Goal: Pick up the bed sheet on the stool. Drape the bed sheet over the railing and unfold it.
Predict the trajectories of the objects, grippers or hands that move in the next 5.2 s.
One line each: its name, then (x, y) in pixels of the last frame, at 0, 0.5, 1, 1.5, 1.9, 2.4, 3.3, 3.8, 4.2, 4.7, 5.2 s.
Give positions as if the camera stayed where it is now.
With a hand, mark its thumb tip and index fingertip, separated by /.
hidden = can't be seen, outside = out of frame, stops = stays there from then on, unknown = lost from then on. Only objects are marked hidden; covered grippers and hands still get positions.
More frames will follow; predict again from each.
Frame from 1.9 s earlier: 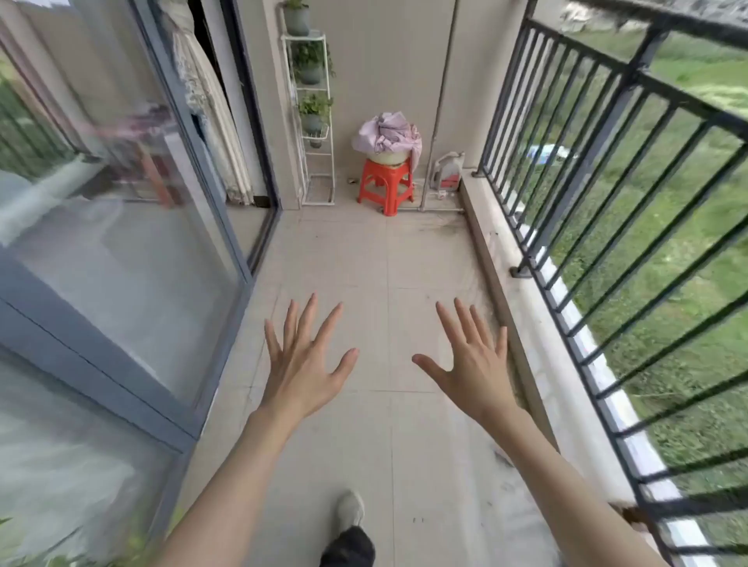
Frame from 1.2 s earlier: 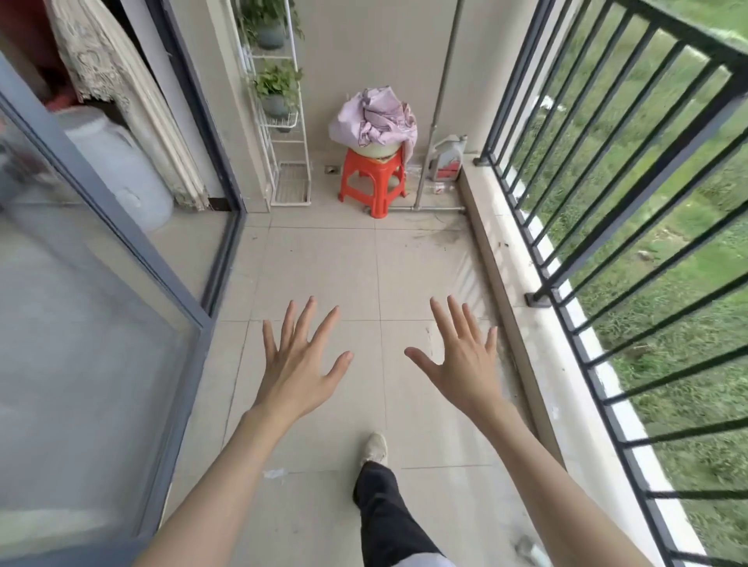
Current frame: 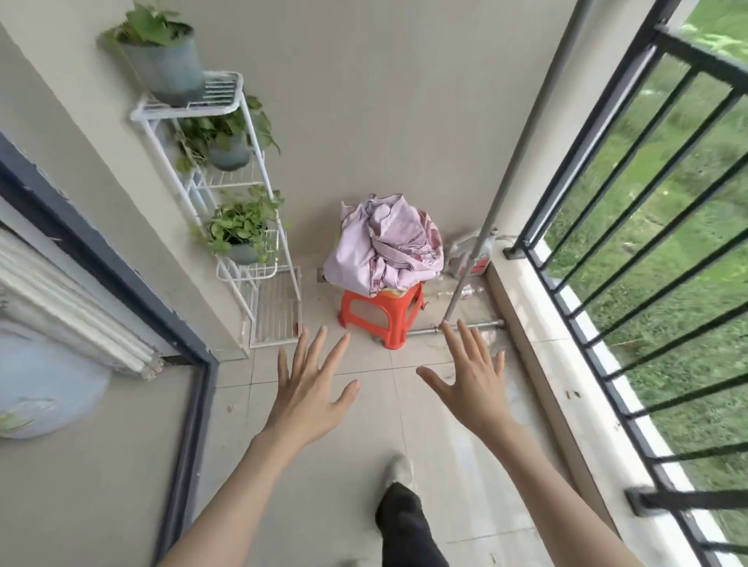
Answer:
pink patterned bed sheet: (385, 243) (385, 243) (385, 243) (391, 241) (392, 239) (392, 237) (395, 213) (393, 188) (392, 203) (403, 157) (464, 38)
left hand: (355, 377)/(344, 328) (368, 234)/(359, 207) (371, 231)/(370, 214) (390, 241)/(391, 218) (399, 218)/(392, 211) (413, 243)/(412, 227) (420, 189)/(406, 192) (396, 136)/(388, 137) (393, 150)/(383, 156) (413, 93)/(418, 99) outside
right hand: (420, 365)/(444, 318) (411, 232)/(430, 209) (411, 228)/(428, 220) (425, 253)/(410, 268) (430, 246)/(418, 253) (418, 255)/(414, 252) (425, 185)/(416, 190) (425, 184)/(427, 180) (426, 199)/(424, 210) (419, 101)/(414, 104) outside

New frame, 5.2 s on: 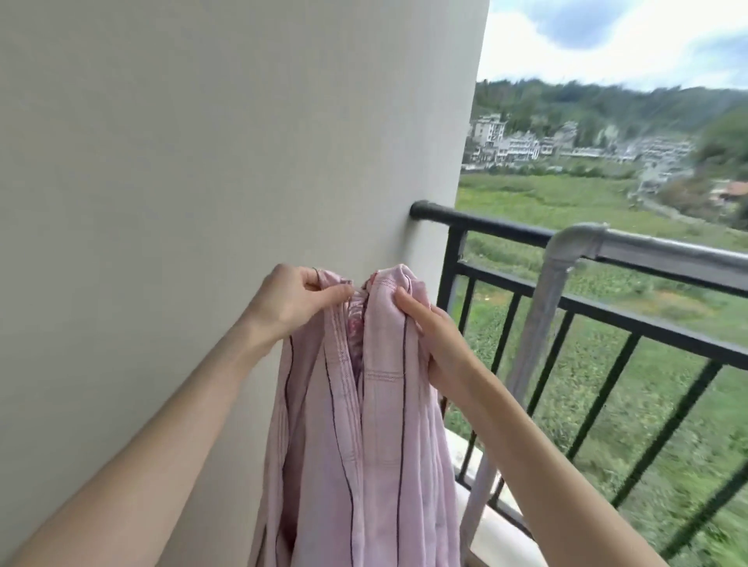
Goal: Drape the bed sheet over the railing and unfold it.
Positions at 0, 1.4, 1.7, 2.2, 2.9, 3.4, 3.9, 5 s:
pink patterned bed sheet: (362, 421) (581, 304) (555, 316) (722, 339) (616, 392) (591, 423) (577, 427) (572, 450)
left hand: (358, 288)/(352, 294) (660, 174)/(593, 205) (604, 180)/(569, 209) outside (624, 241)/(594, 217) (664, 522)/(611, 417) (598, 457)/(576, 428) outside/(535, 501)
right hand: (388, 294)/(381, 283) (689, 150)/(664, 171) (673, 179)/(664, 176) outside outside (724, 433)/(632, 400) (678, 430)/(658, 415) (670, 495)/(657, 467)

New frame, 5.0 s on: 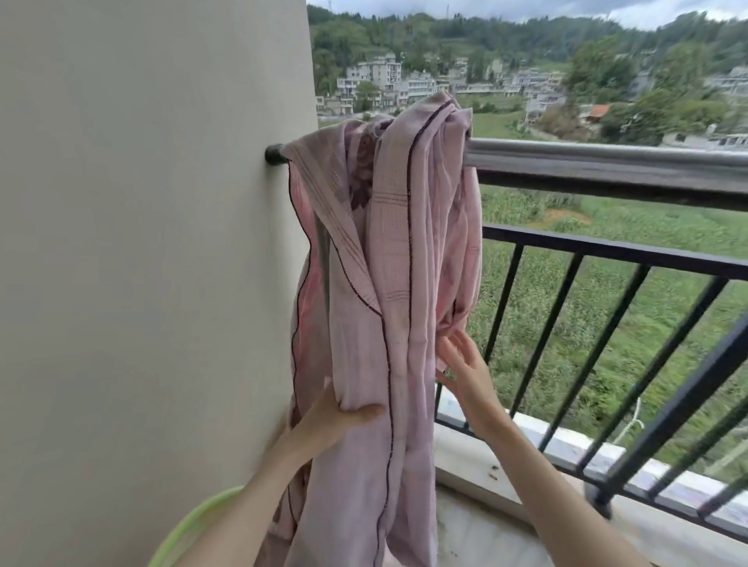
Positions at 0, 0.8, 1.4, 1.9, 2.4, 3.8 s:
pink patterned bed sheet: (376, 327) (375, 347) (394, 374) (390, 354) (352, 302) (526, 262)
left hand: (387, 409)/(360, 375) (392, 509)/(377, 471) (434, 545)/(427, 559) (399, 467)/(389, 433) (338, 133)/(340, 164) (578, 107)/(552, 137)
right hand: (438, 338)/(442, 325) (397, 423)/(402, 409) (429, 436)/(431, 433) (431, 413)/(431, 396) (428, 136)/(418, 188) (679, 80)/(700, 70)

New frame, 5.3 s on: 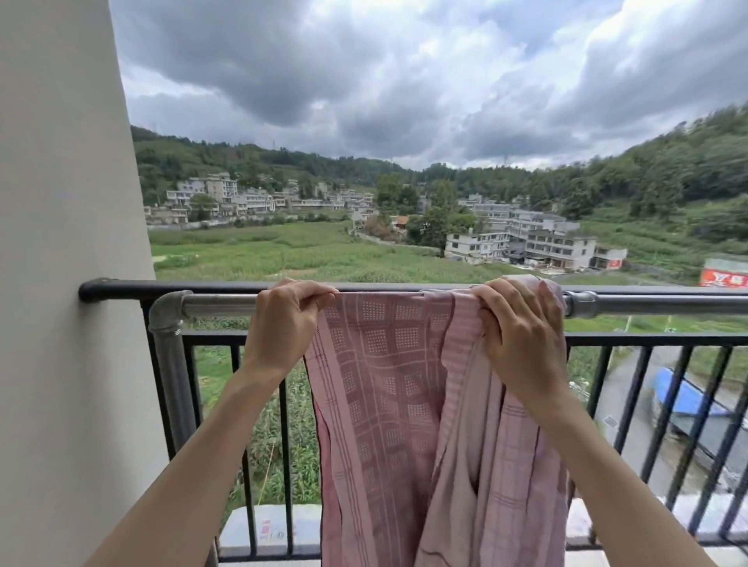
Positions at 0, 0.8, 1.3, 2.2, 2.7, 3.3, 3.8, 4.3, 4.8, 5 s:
pink patterned bed sheet: (432, 421) (401, 410) (393, 411) (432, 405) (423, 411) (514, 390) outside outside outside outside
left hand: (329, 296)/(335, 286) (206, 301)/(213, 294) (405, 319)/(414, 290) (477, 302)/(450, 293) (469, 304)/(450, 288) (672, 308)/(653, 289) outside outside outside outside
right hand: (483, 309)/(479, 297) (331, 319)/(341, 292) (505, 323)/(513, 297) (550, 284)/(561, 275) (544, 271)/(540, 285) (740, 259)/(738, 260) outside outside outside outside

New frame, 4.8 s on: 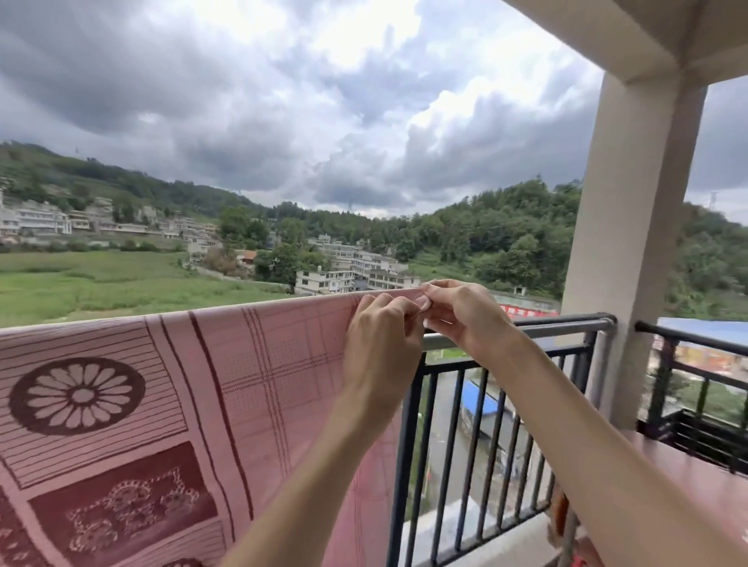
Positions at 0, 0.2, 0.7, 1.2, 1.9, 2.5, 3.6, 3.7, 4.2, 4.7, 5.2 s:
pink patterned bed sheet: (187, 427) (294, 423) (437, 399) (513, 360) (604, 365) (635, 371) (271, 526) (271, 526) (271, 526) (209, 527) (113, 538)
left hand: (422, 309)/(419, 298) (481, 314)/(476, 306) (548, 318)/(540, 312) (574, 311)/(571, 310) (605, 315)/(602, 314) (614, 323)/(611, 321) (631, 346)/(618, 324) (640, 358)/(626, 333) (677, 472)/(653, 434) (405, 436)/(376, 392) (247, 367)/(223, 345)
right hand: (419, 288)/(418, 289) (477, 294)/(479, 294) (538, 304)/(538, 306) (564, 299)/(565, 301) (595, 303)/(597, 305) (602, 308)/(606, 309) (640, 330)/(626, 307) (645, 339)/(630, 314) (640, 415)/(612, 379) (408, 359)/(386, 330) (268, 370)/(257, 338)

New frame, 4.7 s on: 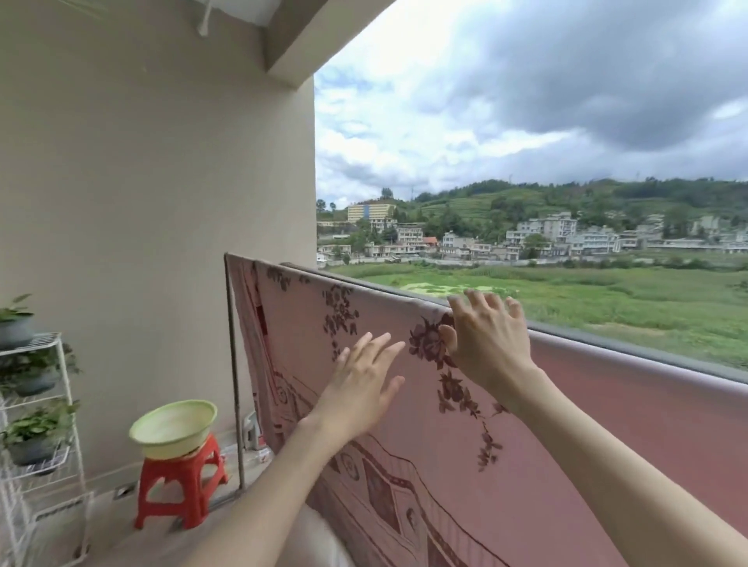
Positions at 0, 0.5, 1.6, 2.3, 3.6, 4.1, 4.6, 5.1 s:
pink patterned bed sheet: (444, 438) (423, 413) (323, 339) (331, 345) (320, 327) (319, 330) (312, 334) (346, 348)
left hand: (400, 373)/(401, 334) (392, 304)/(401, 293) (237, 269)/(243, 258) (248, 256)/(251, 256) (233, 248)/(235, 248) (224, 257)/(235, 255) (229, 259)/(226, 255) (229, 307)/(232, 303)
right hand: (441, 325)/(451, 299) (387, 305)/(404, 291) (253, 256)/(259, 260) (253, 257)/(263, 263) (230, 251)/(234, 251) (225, 262)/(230, 252) (227, 253)/(231, 250) (230, 320)/(240, 312)

